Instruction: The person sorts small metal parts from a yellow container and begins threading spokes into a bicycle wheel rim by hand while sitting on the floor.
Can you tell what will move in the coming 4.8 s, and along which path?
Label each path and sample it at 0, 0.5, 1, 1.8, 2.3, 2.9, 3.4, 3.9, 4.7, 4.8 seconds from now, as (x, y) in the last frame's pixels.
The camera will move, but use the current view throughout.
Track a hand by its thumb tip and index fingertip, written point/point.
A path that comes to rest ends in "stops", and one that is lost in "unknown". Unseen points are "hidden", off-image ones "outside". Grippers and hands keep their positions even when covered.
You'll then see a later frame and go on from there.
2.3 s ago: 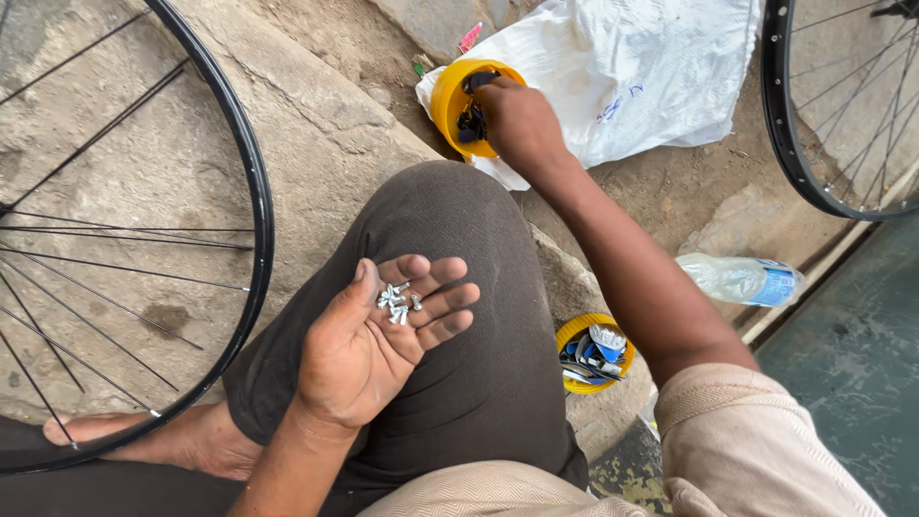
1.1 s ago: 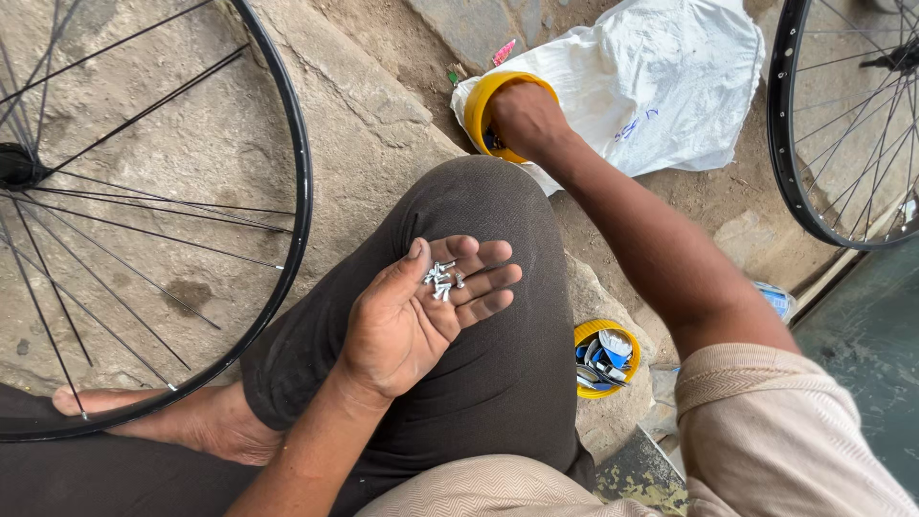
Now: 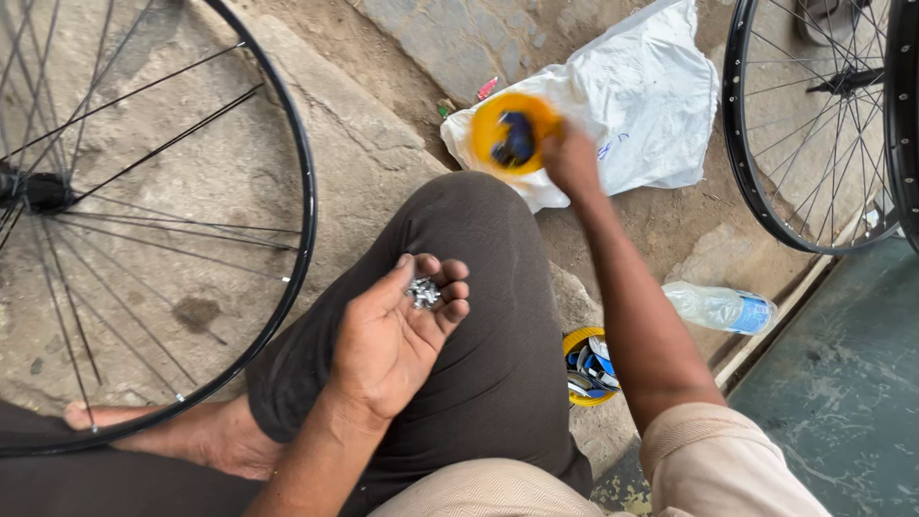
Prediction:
yellow plastic container: (513, 135) (486, 251) (304, 423) (356, 478) (353, 467) (342, 493) (351, 463) (364, 392) (391, 443) (370, 443)
handful of silver spoke nipples: (422, 293) (292, 335) (276, 375) hidden hidden (305, 386) (307, 364) (343, 343) (337, 368) (302, 364)
left hand: (403, 258)/(429, 272) (268, 304)/(291, 311) (258, 348)/(277, 347) (282, 380)/(309, 385) (302, 385)/(327, 385) (276, 355)/(325, 359) (281, 329)/(322, 337) (324, 314)/(365, 321) (319, 331)/(333, 354) (285, 332)/(301, 358)
right hand: (549, 135)/(554, 126) (559, 234)/(556, 181) (287, 414)/(286, 364) outside (348, 481)/(358, 468) (364, 486)/(367, 469) (360, 471)/(357, 462) (334, 479)/(328, 456) outside/(254, 498) (357, 508)/(373, 418)

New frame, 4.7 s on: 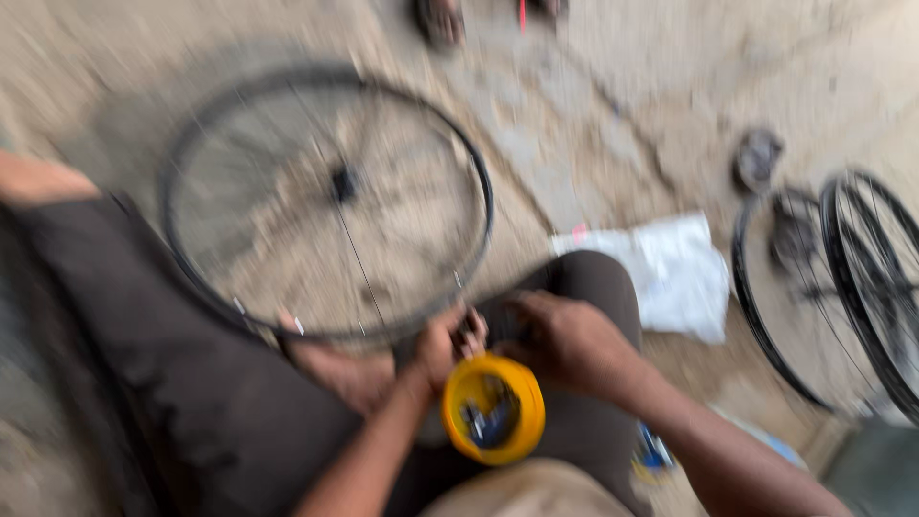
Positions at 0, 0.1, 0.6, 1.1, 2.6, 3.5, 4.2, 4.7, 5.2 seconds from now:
yellow plastic container: (492, 409) (483, 397) (476, 383) (490, 379) (482, 349) (464, 328) (462, 322) (482, 330) (476, 327)
handful of silver spoke nipples: (467, 333) (451, 316) (451, 306) (453, 304) hidden hidden hidden hidden hidden
left hand: (460, 303)/(470, 318) (446, 290)/(454, 309) (448, 271)/(458, 295) (450, 272)/(464, 290) (453, 289)/(462, 304) (408, 267)/(424, 277) (399, 274)/(418, 281) (400, 293)/(419, 297) (398, 295)/(419, 298)
right hand: (504, 353)/(502, 303) (517, 381)/(529, 326) (482, 354)/(467, 326) (493, 406)/(464, 386) (444, 343)/(442, 340) (443, 340)/(441, 337) (439, 334)/(443, 334) (446, 340)/(444, 338) (464, 347)/(460, 341)

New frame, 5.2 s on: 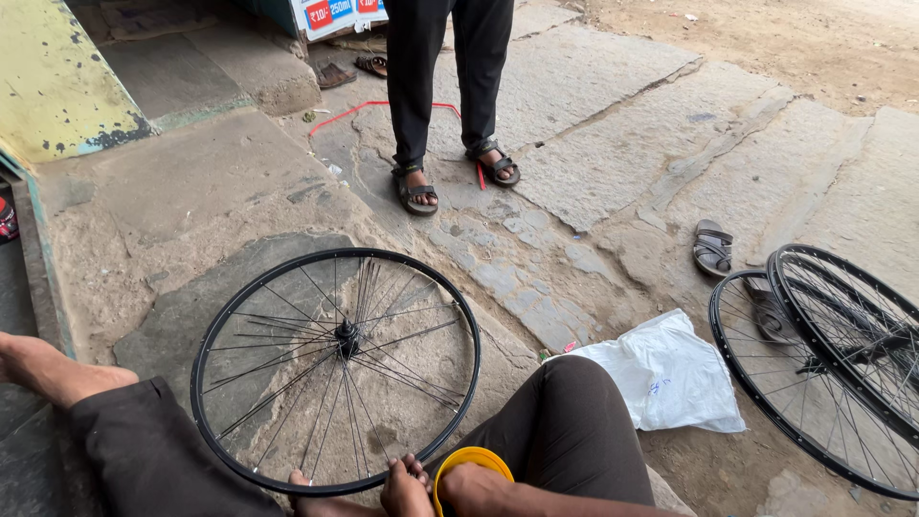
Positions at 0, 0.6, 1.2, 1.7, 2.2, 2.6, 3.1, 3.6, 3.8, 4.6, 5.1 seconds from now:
handful of silver spoke nipples: hidden (404, 452) (404, 447) (399, 443) (401, 450) (406, 447) (409, 450) (410, 448) (410, 447) (421, 446) (422, 446)
left hand: (391, 458)/(411, 457) (384, 440)/(396, 433) (381, 434)/(400, 425) (381, 434)/(398, 427) (384, 436)/(400, 430) (388, 434)/(404, 428) (390, 434)/(405, 430) (393, 433)/(407, 429) (392, 433)/(407, 429) (403, 432)/(417, 427) (406, 430)/(420, 425)
right hand: (459, 501)/(455, 496) (455, 480)/(445, 467) (405, 426)/(399, 419) (445, 495)/(435, 486) (454, 516)/(438, 513) (457, 506)/(440, 504) (452, 500)/(442, 500) (451, 498)/(449, 492) (451, 499)/(447, 491) (427, 477)/(419, 466) (459, 515)/(459, 507)

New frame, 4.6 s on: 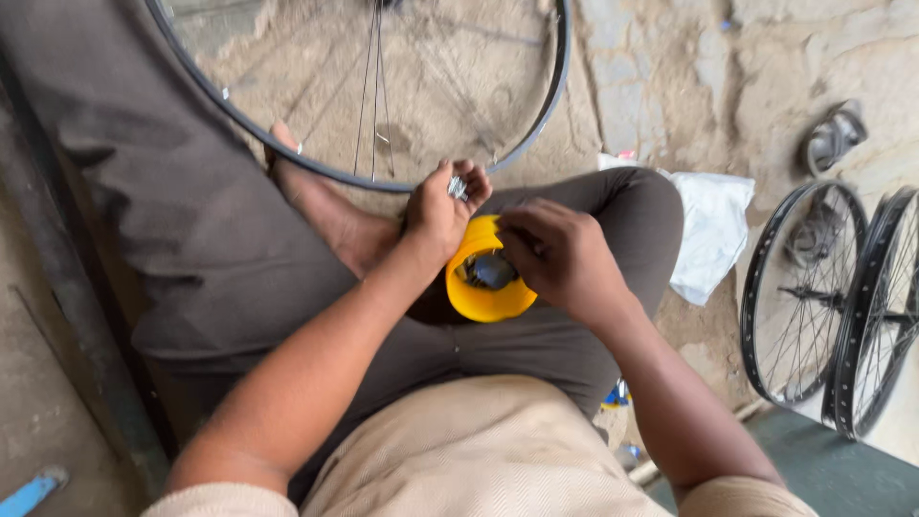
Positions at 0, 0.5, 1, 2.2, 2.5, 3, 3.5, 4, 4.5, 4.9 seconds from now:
handful of silver spoke nipples: (458, 187) (462, 188) (468, 183) (449, 172) (448, 171) (450, 174) (453, 182) (463, 177) stops
right hand: (503, 238)/(498, 222) (471, 274)/(474, 267) (479, 282)/(487, 277) (429, 107)/(433, 104) (413, 108)/(411, 101) (435, 102)/(441, 94) (500, 252)/(488, 235) (498, 263)/(494, 248) (503, 257)/(496, 246) (506, 265)/(506, 269)

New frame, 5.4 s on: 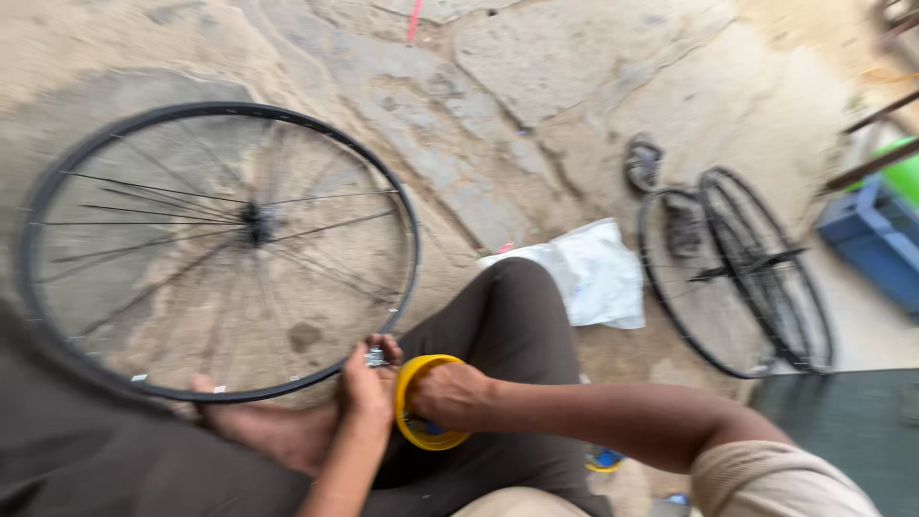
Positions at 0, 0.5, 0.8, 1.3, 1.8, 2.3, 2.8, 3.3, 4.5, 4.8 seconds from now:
yellow plastic container: (432, 402) (432, 402) (432, 402) (432, 402) (432, 402) (432, 402) (432, 402) (432, 402) (432, 402) (417, 435)
handful of silver spoke nipples: (375, 356) (366, 368) (359, 365) (356, 373) (353, 374) (370, 382) (363, 380) (370, 388) (357, 390) (353, 384)
left hand: (358, 344)/(373, 341) (352, 350)/(366, 348) (337, 351)/(357, 346) (338, 353)/(355, 351) (338, 357)/(355, 356) (355, 365)/(367, 363) (349, 364)/(363, 364) (357, 373)/(373, 371) (343, 373)/(359, 372) (337, 367)/(352, 364)
right hand: (431, 407)/(430, 407) (425, 436)/(423, 425) (381, 387)/(374, 365) (408, 447)/(384, 435) (410, 433)/(407, 428) (412, 449)/(413, 443) (412, 450)/(419, 446) (411, 459)/(418, 460) (444, 379)/(441, 358) (446, 413)/(431, 378)

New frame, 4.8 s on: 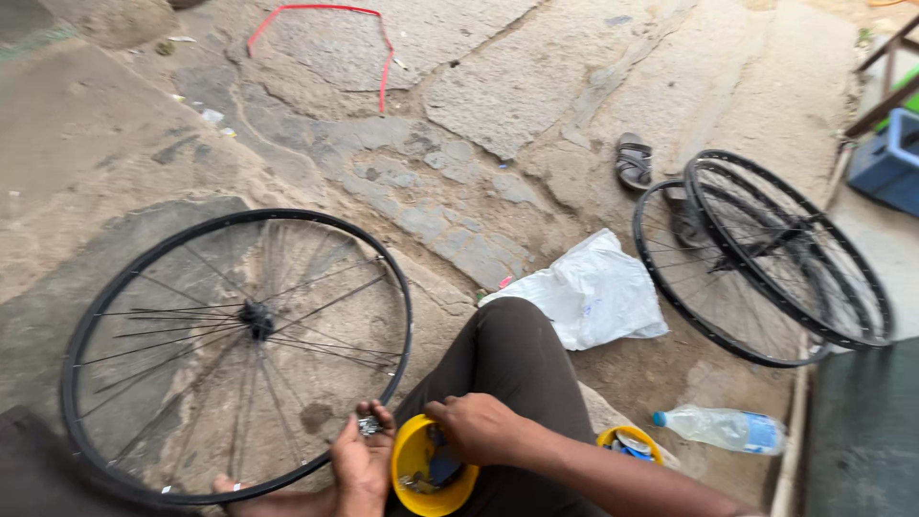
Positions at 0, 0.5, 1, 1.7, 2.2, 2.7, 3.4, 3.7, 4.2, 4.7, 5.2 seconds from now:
yellow plastic container: (434, 464) (417, 449) stops
handful of silver spoke nipples: (369, 425) (347, 422) (351, 417) (350, 413) (369, 419) (340, 413) stops
left hand: (351, 412)/(364, 406) (325, 410)/(340, 404) (333, 405)/(348, 400) (336, 400)/(350, 395) (349, 408)/(362, 402) (320, 404)/(333, 398) (317, 405)/(336, 394) (320, 403)/(338, 392) stops
right hand: (444, 443)/(426, 410) (439, 416)/(423, 397) (444, 421)/(438, 406) (441, 455)/(435, 445) (433, 477)/(415, 470) (447, 453)/(415, 444) (390, 484)/(389, 469) (373, 428)/(366, 419) (406, 459)/(383, 448) (406, 439)/(412, 425) (415, 449)/(415, 448)

